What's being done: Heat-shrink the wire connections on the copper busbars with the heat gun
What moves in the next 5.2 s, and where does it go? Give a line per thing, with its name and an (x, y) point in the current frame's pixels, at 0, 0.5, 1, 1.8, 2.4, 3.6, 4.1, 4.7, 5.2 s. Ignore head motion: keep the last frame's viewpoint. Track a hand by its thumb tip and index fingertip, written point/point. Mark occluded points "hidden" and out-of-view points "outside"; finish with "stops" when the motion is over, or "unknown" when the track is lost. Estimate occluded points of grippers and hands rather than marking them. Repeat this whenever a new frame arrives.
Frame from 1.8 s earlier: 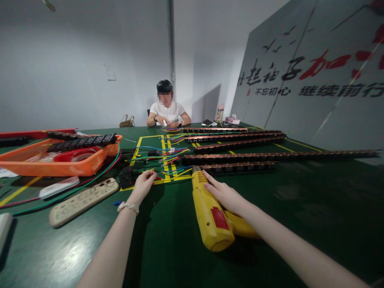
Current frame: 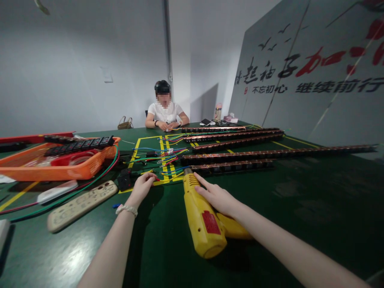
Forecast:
yellow heat gun: (202, 216) (203, 219) (177, 227) (184, 230) (205, 214) (182, 228) (174, 228) (195, 225) (205, 214)
right hand: (195, 185)/(196, 173) (194, 187)/(194, 175) (167, 195)/(169, 180) (173, 196)/(175, 182) (198, 184)/(199, 172) (171, 193)/(173, 180) (165, 194)/(168, 180) (185, 191)/(187, 180) (199, 183)/(199, 172)

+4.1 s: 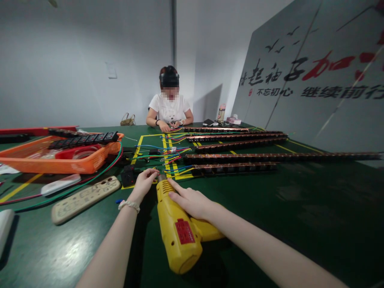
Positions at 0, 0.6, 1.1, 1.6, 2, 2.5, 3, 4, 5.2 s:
yellow heat gun: (177, 226) (198, 224) (208, 213) (194, 220) (182, 226) (176, 228) (199, 223) (209, 214) (172, 225)
right hand: (169, 192)/(172, 179) (190, 189)/(191, 179) (203, 182)/(202, 172) unknown

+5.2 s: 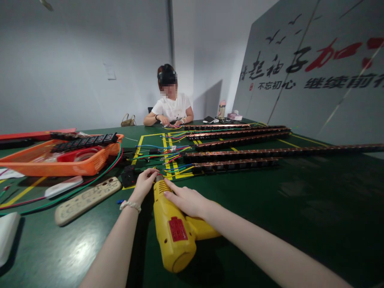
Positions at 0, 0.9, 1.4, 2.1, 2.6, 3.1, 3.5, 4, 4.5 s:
yellow heat gun: (172, 224) (210, 220) (210, 218) (210, 218) (204, 214) (185, 218) (175, 216) stops
left hand: (159, 172)/(160, 173) (161, 177)/(165, 172) (163, 177)/(165, 169) (163, 175)/(164, 169) (162, 170)/(163, 167) (163, 165)/(164, 166) stops
right hand: (164, 191)/(166, 178) (202, 187)/(200, 173) (204, 185)/(202, 172) (204, 185)/(203, 172) (197, 183)/(196, 171) (177, 187)/(178, 172) (168, 187)/(170, 173) (169, 187)/(170, 177) (176, 252)/(181, 193)

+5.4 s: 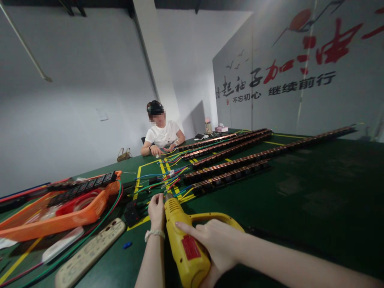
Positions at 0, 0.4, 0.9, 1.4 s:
yellow heat gun: (185, 242) (200, 235) (207, 233) (199, 236)
right hand: outside/(178, 220) outside/(193, 215) (231, 285)/(201, 213) outside/(193, 216)

